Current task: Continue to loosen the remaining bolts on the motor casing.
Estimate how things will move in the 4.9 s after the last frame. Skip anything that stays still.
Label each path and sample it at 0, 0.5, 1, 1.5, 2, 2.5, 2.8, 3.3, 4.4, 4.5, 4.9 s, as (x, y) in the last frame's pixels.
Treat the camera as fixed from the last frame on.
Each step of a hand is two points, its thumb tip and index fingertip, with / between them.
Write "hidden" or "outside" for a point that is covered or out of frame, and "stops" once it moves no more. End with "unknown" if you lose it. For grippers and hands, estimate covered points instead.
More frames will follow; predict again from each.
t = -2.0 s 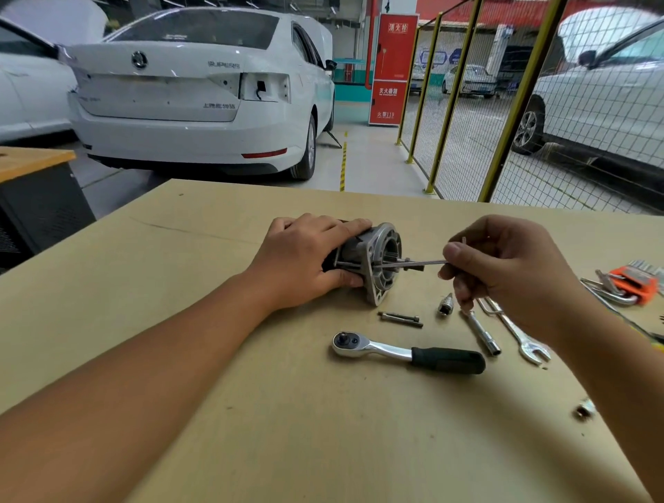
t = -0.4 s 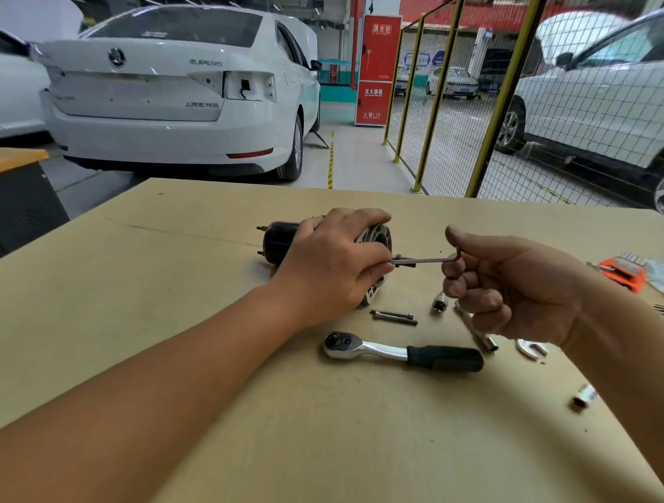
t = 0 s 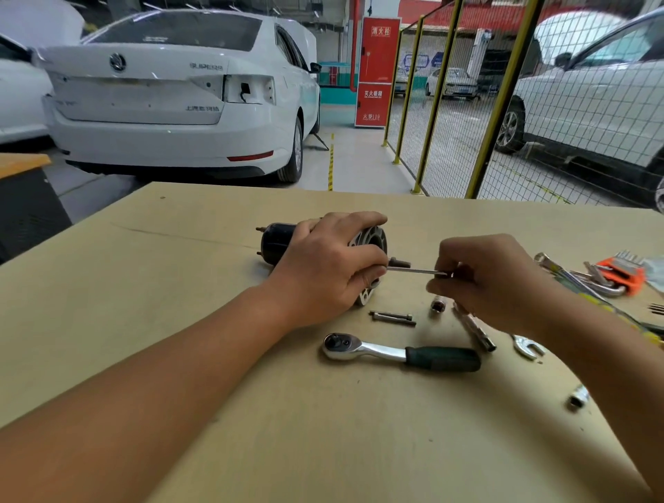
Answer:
silver hex key: (417, 271) (414, 269) (410, 256) (414, 261) (411, 260) (407, 263) (408, 260) (415, 260) (426, 263) (424, 263) (414, 269)
grey cast aluminium motor housing: (371, 245) (370, 246) (358, 256) (358, 256) (355, 254) (355, 253) (354, 253) (354, 254) (372, 242) stops
black cylindrical motor body: (279, 243) (278, 242) (312, 252) (314, 254) (313, 253) (313, 253) (313, 255) (312, 256) (280, 248) stops
left hand: (380, 269)/(380, 264) (377, 267)/(383, 247) (346, 270)/(345, 215) (350, 270)/(337, 219) (351, 269)/(339, 219) (352, 270)/(339, 222) (350, 274)/(342, 219) (349, 275)/(343, 220) (383, 267)/(379, 265) stops
right hand: (426, 286)/(445, 287) (429, 269)/(443, 290) (446, 228)/(419, 251) (451, 266)/(437, 286) (434, 262)/(434, 272) (435, 264)/(438, 238) (443, 233)/(430, 254) (436, 275)/(430, 257) (444, 241)/(469, 302) (440, 249)/(466, 299) (427, 264)/(432, 290)

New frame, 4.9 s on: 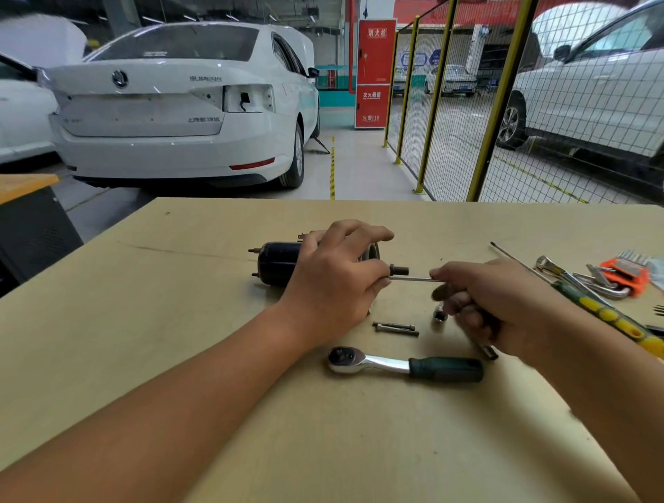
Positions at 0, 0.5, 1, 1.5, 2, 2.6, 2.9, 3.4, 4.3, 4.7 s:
silver hex key: (415, 279) (398, 278) (400, 279) (400, 275) (387, 273) (384, 273) (387, 272) (384, 277) stops
grey cast aluminium motor housing: (370, 254) (352, 268) stops
black cylindrical motor body: (279, 263) (308, 265) (304, 264) (314, 266) (317, 267) (318, 269) (317, 270) (314, 267) stops
pinion shaft and solenoid assembly: (398, 271) (397, 270) (398, 270) (397, 270) (383, 267) stops
left hand: (383, 281)/(377, 277) (345, 301)/(336, 219) (334, 293)/(329, 239) (346, 286)/(342, 229) (352, 287)/(347, 235) (355, 292)/(348, 235) (355, 290)/(348, 235) (347, 278)/(346, 234) (343, 280)/(345, 234) (340, 279)/(345, 234)
right hand: (427, 275)/(433, 300) (414, 276)/(416, 295) (415, 287)/(418, 283) (414, 283)/(415, 278) (396, 267)/(398, 272) (386, 268)/(388, 272) (389, 274)/(396, 264) (393, 276)/(408, 271) (390, 278)/(400, 269) (395, 282)/(402, 276)

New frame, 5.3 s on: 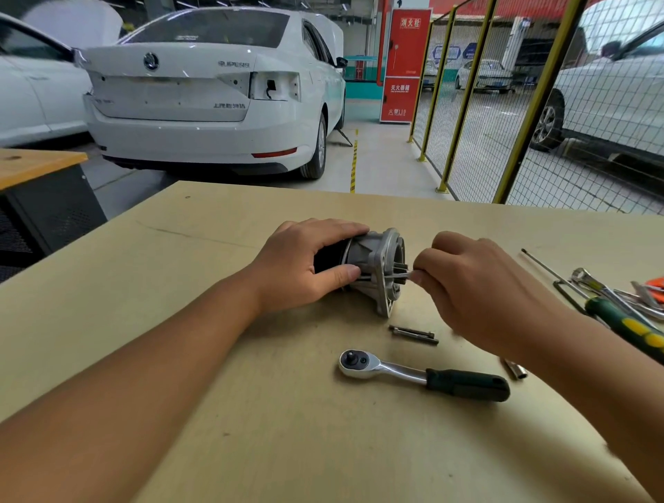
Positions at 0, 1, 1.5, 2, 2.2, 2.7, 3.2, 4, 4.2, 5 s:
silver hex key: (400, 276) (399, 278) (388, 271) (388, 265) (387, 265) (393, 270) (392, 269) (406, 263) (409, 265) (408, 259)
grey cast aluminium motor housing: (377, 265) (376, 267) (368, 260) (367, 256) (368, 255) (367, 258) (368, 257) (371, 256) (371, 256) (376, 258)
pinion shaft and solenoid assembly: (399, 268) (400, 268) hidden hidden hidden hidden hidden (344, 250) stops
long steel bolt: hidden hidden hidden hidden hidden hidden hidden (358, 270) (356, 272) (375, 271)
left hand: (357, 270)/(364, 229) (364, 284)/(372, 227) (363, 282)/(367, 224) (364, 276)/(365, 223) (358, 261)/(364, 221) (361, 272)/(365, 223) (364, 270)/(366, 223) (376, 274)/(363, 228) (367, 288)/(363, 228) (361, 266)/(360, 225)
right hand: (413, 272)/(417, 276) (414, 289)/(422, 282) (390, 264)/(396, 270) (387, 255)/(395, 260) (386, 262)/(394, 269) (392, 270)/(402, 269) (404, 269)/(402, 270) (394, 270)/(394, 271) (394, 271)/(395, 269) (399, 269)/(401, 271)

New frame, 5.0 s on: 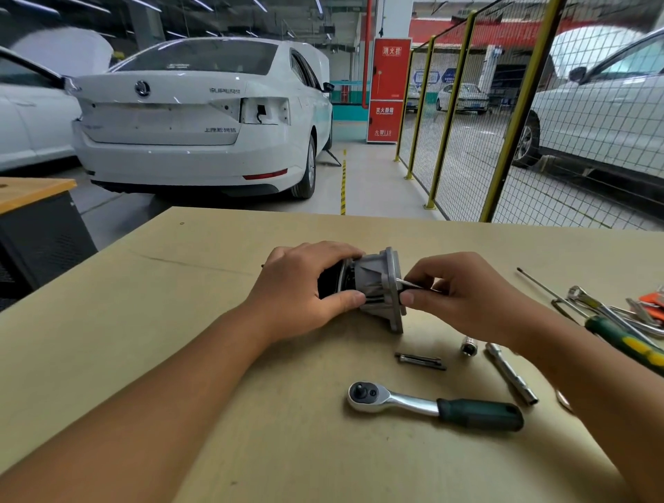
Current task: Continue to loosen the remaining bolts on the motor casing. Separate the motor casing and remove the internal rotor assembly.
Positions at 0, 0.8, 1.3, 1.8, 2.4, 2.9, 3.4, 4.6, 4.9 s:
silver hex key: (411, 284) (438, 280) (443, 300) (404, 342) (416, 339) (433, 291) (458, 289) (510, 285) (485, 277)
grey cast aluminium motor housing: (379, 284) (388, 287) (387, 287) (386, 283) (386, 286) (386, 287) (420, 286) (406, 300) (406, 300)
black cylindrical motor body: (328, 280) (339, 289) (339, 290) (337, 291) (338, 290) (331, 283) (333, 282) (291, 264) (275, 274)
pinion shaft and solenoid assembly: (349, 275) (355, 281) (355, 281) (354, 281) (354, 280) (352, 278) (364, 282) (341, 251) (320, 239)
long steel bolt: (379, 299) (429, 297) (445, 343) (434, 388) stops
left hand: (364, 293)/(361, 252) (380, 308)/(366, 256) (378, 307)/(362, 255) (376, 309)/(362, 255) (377, 308)/(361, 255) (348, 309)/(348, 252) (350, 305)/(349, 253) (329, 276)/(324, 230) (288, 228)/(295, 213)
right hand: (402, 295)/(404, 296) (447, 294)/(448, 304) (463, 328)/(458, 333) (413, 351)/(411, 356) (409, 376)/(420, 351) (395, 338)/(389, 240) (424, 326)/(426, 246) (480, 313)/(478, 283) (453, 270)/(459, 260)

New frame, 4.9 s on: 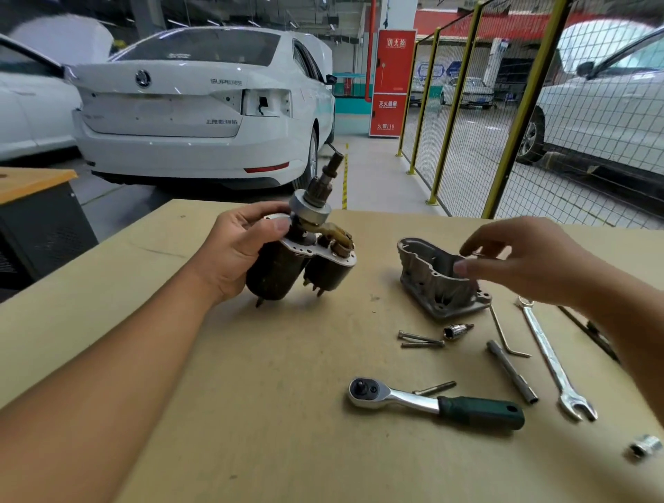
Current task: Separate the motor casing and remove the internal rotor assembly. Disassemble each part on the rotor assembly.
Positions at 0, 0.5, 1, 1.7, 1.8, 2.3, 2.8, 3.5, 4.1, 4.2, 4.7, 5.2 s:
silver hex key: (487, 274) (441, 260) (388, 243) (383, 219) (379, 218) (382, 214) (377, 219) (380, 244) (382, 264) (382, 283) (382, 275) (378, 250)
black cylindrical motor body: (276, 269) (281, 266) (298, 272) (307, 278) (309, 278) (309, 280) (303, 281) (304, 283) (280, 258) (287, 259) (281, 253) (295, 263)
pinion shaft and solenoid assembly: (322, 234) (325, 236) (331, 233) (331, 229) (333, 229) (337, 230) (329, 230) (339, 235) (336, 267) (336, 283) (333, 291) (332, 289)
left hand: (289, 223)/(296, 207) (285, 207)/(306, 213) (326, 264)/(312, 219) (329, 260)/(325, 231) (331, 261)/(327, 232) (335, 261)/(330, 236) (325, 262)/(331, 235) (328, 268)/(338, 242) (298, 289)/(318, 253) (296, 288)/(318, 254) (296, 286)/(307, 244) (298, 280)/(314, 241)
right hand: (455, 267)/(461, 258) (332, 260)/(338, 242) (341, 260)/(357, 221) (347, 217)/(353, 208) (351, 215)/(357, 208) (361, 212)/(361, 208) (352, 212)/(352, 212) (371, 219)/(359, 216) (350, 287)/(350, 272) (351, 306)/(368, 302) (358, 288)/(368, 290) (358, 259)/(361, 263)

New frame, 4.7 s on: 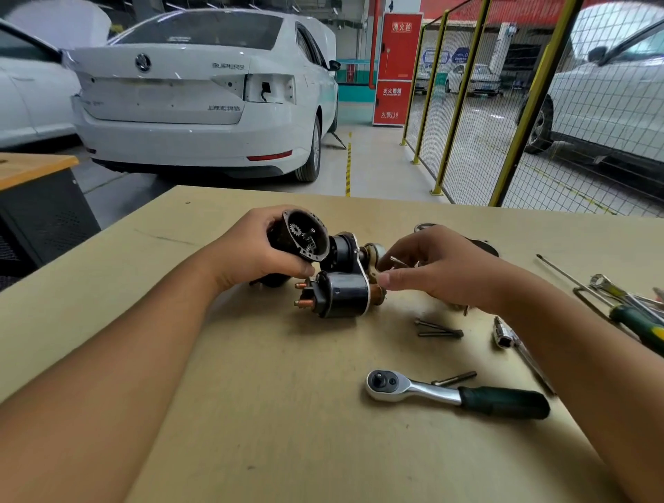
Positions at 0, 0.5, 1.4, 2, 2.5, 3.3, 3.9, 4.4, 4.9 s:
silver hex key: (399, 261) (396, 236) (388, 236) (388, 240) (389, 239) (387, 242) (384, 252) (398, 251) (396, 263)
black cylindrical motor body: (294, 239) (307, 250) (253, 235) (245, 227) (215, 204) (194, 219) (224, 230) (232, 243) (228, 244)
left hand: (309, 273)/(320, 229) (310, 267)/(326, 226) (258, 222)/(277, 237) (246, 223)/(270, 211) (222, 224)/(218, 177) (220, 215)/(195, 194) (251, 252)/(236, 217) (254, 265)/(240, 220) (241, 270)/(211, 227)
right hand: (375, 275)/(384, 278) (374, 245)/(378, 248) (369, 247)/(373, 252) (371, 250)/(375, 255) (372, 248)/(375, 254) (373, 252)/(374, 255) (373, 262)/(373, 267) (386, 264)/(370, 224) (383, 266)/(372, 235)

